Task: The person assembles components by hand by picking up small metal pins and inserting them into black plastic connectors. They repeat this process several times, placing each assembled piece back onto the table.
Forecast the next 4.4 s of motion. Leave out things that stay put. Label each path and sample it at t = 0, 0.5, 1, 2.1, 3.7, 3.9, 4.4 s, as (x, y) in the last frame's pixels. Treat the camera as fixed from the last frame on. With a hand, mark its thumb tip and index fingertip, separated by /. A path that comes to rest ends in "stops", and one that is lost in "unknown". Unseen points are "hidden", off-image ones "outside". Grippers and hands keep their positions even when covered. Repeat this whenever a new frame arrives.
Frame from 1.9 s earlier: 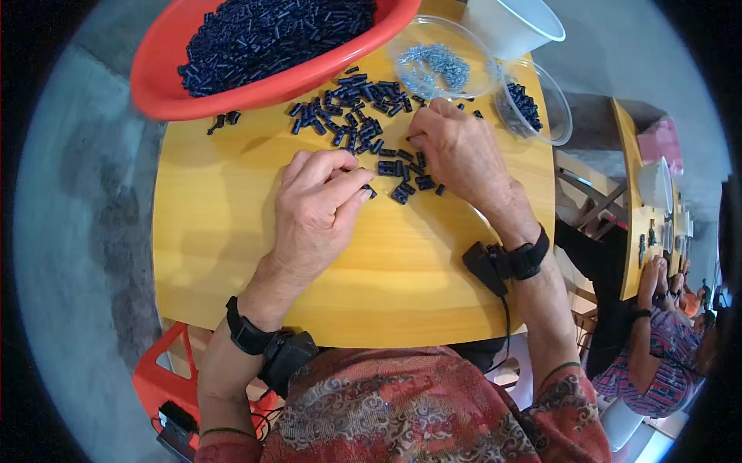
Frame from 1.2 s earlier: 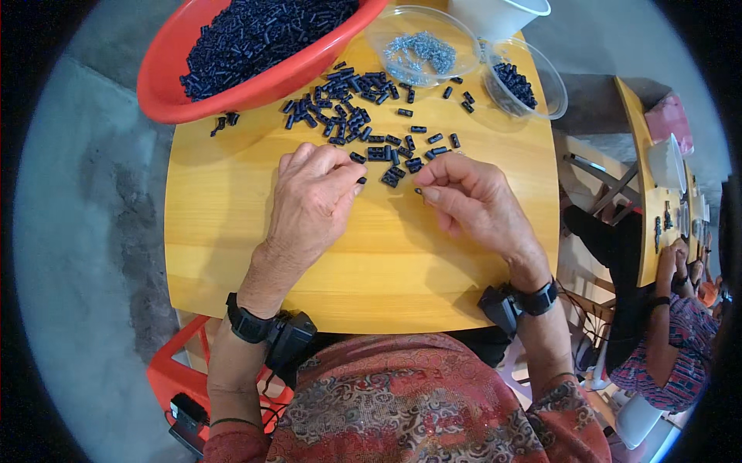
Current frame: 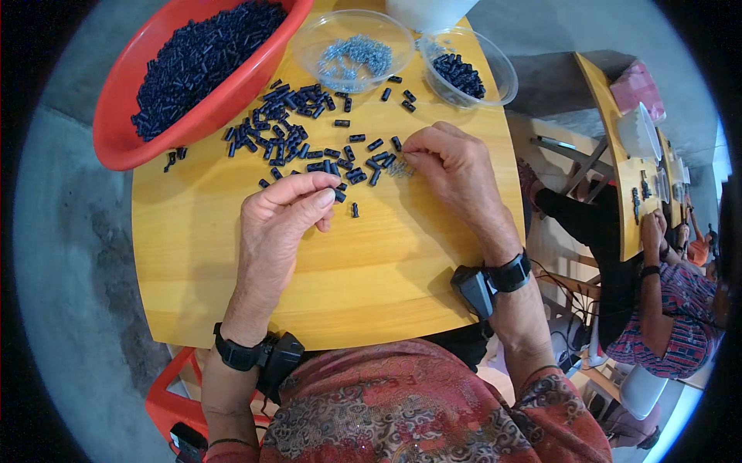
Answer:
slim black plastic insert: (355, 210) (355, 210) (355, 210) (355, 210) hidden (369, 192) (355, 192)
small metal pin: hidden (411, 148) (353, 186) (346, 194) (341, 189) (346, 194) hidden
right hand: (415, 155)/(415, 151) (418, 143)/(419, 139) (362, 184)/(358, 186) (372, 194)/(371, 184) (366, 208)/(358, 198) (367, 181)/(356, 179) (360, 186)/(353, 184)

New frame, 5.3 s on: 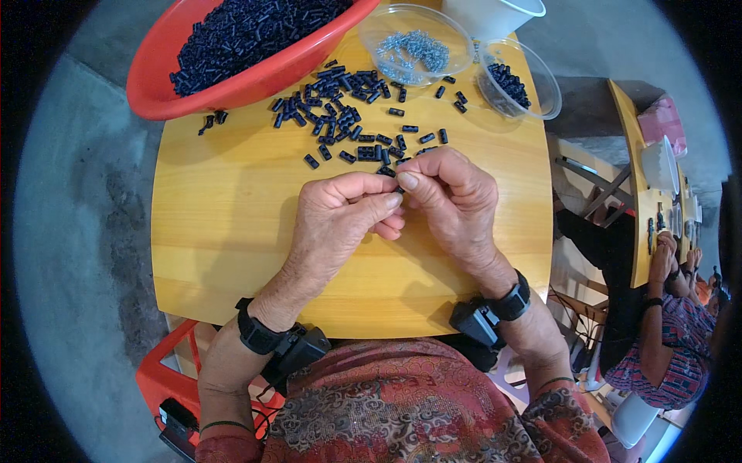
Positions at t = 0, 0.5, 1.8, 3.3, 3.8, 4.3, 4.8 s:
left hand: (394, 195)/(401, 189) (386, 193)/(392, 185) (387, 220)/(392, 207) (394, 230)/(378, 215) (387, 227)/(374, 211) (383, 223)/(378, 212) (364, 199)/(364, 193)
right hand: (401, 180)/(405, 177) (395, 183)/(399, 183) (404, 228)/(405, 219) (313, 249)/(307, 191) (307, 250)/(305, 201) (344, 245)/(343, 194) (497, 136)/(489, 103)

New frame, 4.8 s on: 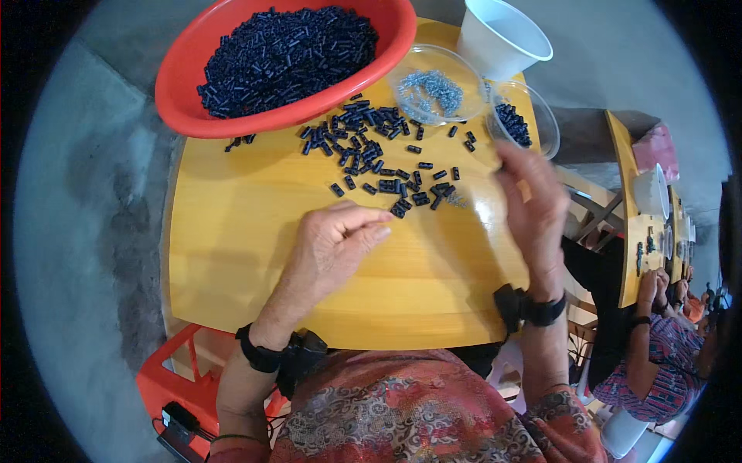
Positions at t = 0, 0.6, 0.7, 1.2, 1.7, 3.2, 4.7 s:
black plastic connector: hidden hidden hidden hidden hidden (351, 211) (437, 224)
left hand: (384, 228)/(383, 222) (360, 169)/(371, 152) (358, 179)/(368, 162) (365, 151)/(374, 140) (372, 159)/(369, 149) (343, 211)/(344, 205) (432, 224)/(439, 221)
right hand: (501, 178)/(498, 150) (511, 180)/(511, 167) (500, 190)/(498, 180) (488, 190)/(486, 182) (485, 196)/(483, 187) (477, 206)/(477, 200) (463, 213)/(451, 209)

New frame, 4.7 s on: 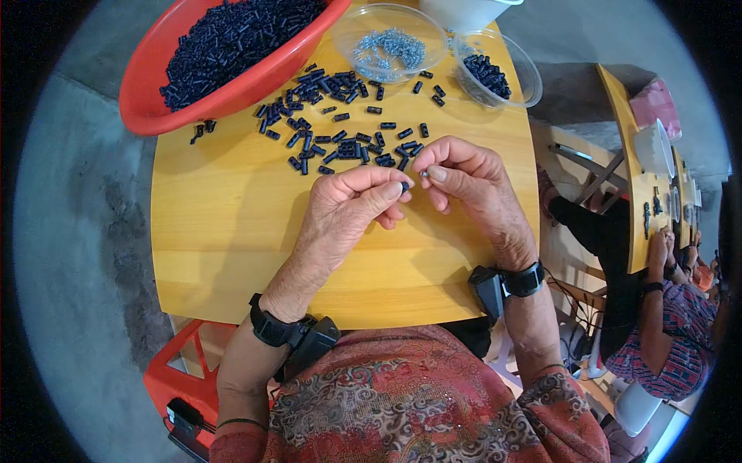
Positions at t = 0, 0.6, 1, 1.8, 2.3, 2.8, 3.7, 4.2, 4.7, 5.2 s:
black plastic connector: (403, 186) (402, 190) (390, 181) (398, 187) (401, 191) (398, 186) (392, 179) (393, 186) (394, 193) (294, 144)
small metal pin: (424, 175) (415, 185) (418, 179) (406, 186) (407, 188) (406, 191) (397, 177) (396, 185) (395, 192) (294, 141)
left hand: (396, 187)/(407, 183) (394, 189)/(403, 183) (385, 185)/(394, 169) (385, 188)/(388, 174) (394, 195)/(397, 183) unknown
right hand: (430, 170)/(416, 167) (421, 180)/(409, 171) (424, 175)/(413, 158) (415, 181)/(405, 161) (416, 185)/(407, 162) (416, 188)/(406, 163) (415, 181)/(415, 169) (410, 206)/(407, 196) (426, 195)/(418, 187) (406, 182)/(403, 172)

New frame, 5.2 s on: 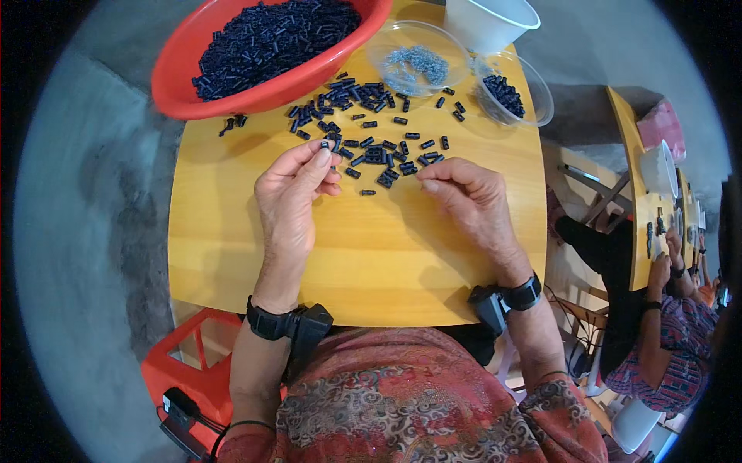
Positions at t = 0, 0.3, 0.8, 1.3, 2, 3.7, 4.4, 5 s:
black plastic connector: (325, 145) (346, 155) (374, 171) (419, 190) (418, 191) (416, 190) (418, 190) (426, 202)
small metal pin: (325, 142) (346, 153) (375, 168) hidden hidden hidden hidden hidden
slim black plastic insert: (368, 192) (365, 194) (395, 187) (427, 181) (423, 182) (418, 186) (421, 184) hidden
left hand: (322, 154)/(327, 144) (342, 162)/(343, 149) (369, 177)/(374, 165) (416, 196)/(418, 186) (416, 197)/(417, 188) (411, 193)/(415, 186) (415, 198)/(414, 186) (425, 208)/(426, 203)
right hand: (426, 189)/(424, 179) (375, 206)/(382, 199) (412, 191)/(408, 181) (438, 175)/(429, 168) (430, 177)/(423, 168) (421, 186)/(411, 180) (430, 180)/(424, 178) (434, 198)/(431, 196)

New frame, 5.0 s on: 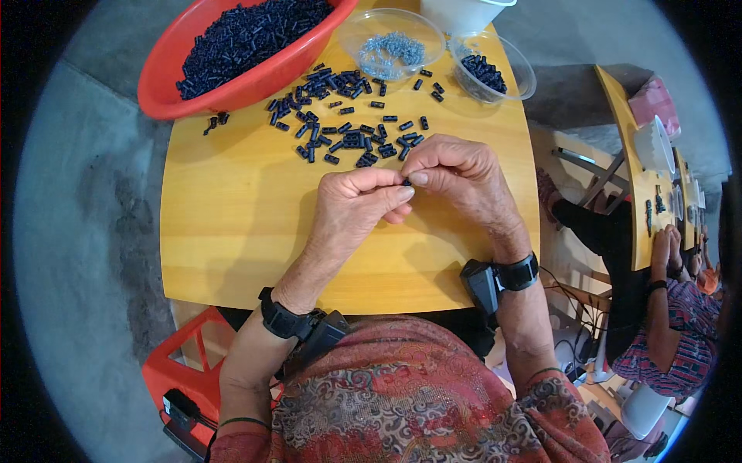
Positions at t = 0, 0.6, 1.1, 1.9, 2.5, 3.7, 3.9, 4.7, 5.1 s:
black plastic connector: (407, 183) (407, 200) (400, 206) hidden hidden hidden hidden hidden hidden
left hand: (406, 189)/(408, 185) (405, 208)/(401, 199) (396, 212)/(393, 205) (397, 216)/(389, 200) (396, 214)/(382, 191) (384, 219)/(375, 199) (387, 223)/(379, 205) (381, 222)/(372, 202) (376, 223)/(369, 202)
right hand: (414, 178)/(411, 175) (416, 197)/(416, 190) (412, 204)/(412, 196) (331, 194)/(335, 163) (325, 246)/(328, 197) (310, 255)/(319, 204) (309, 250)/(319, 204) (305, 254)/(312, 204) (293, 271)/(294, 214)

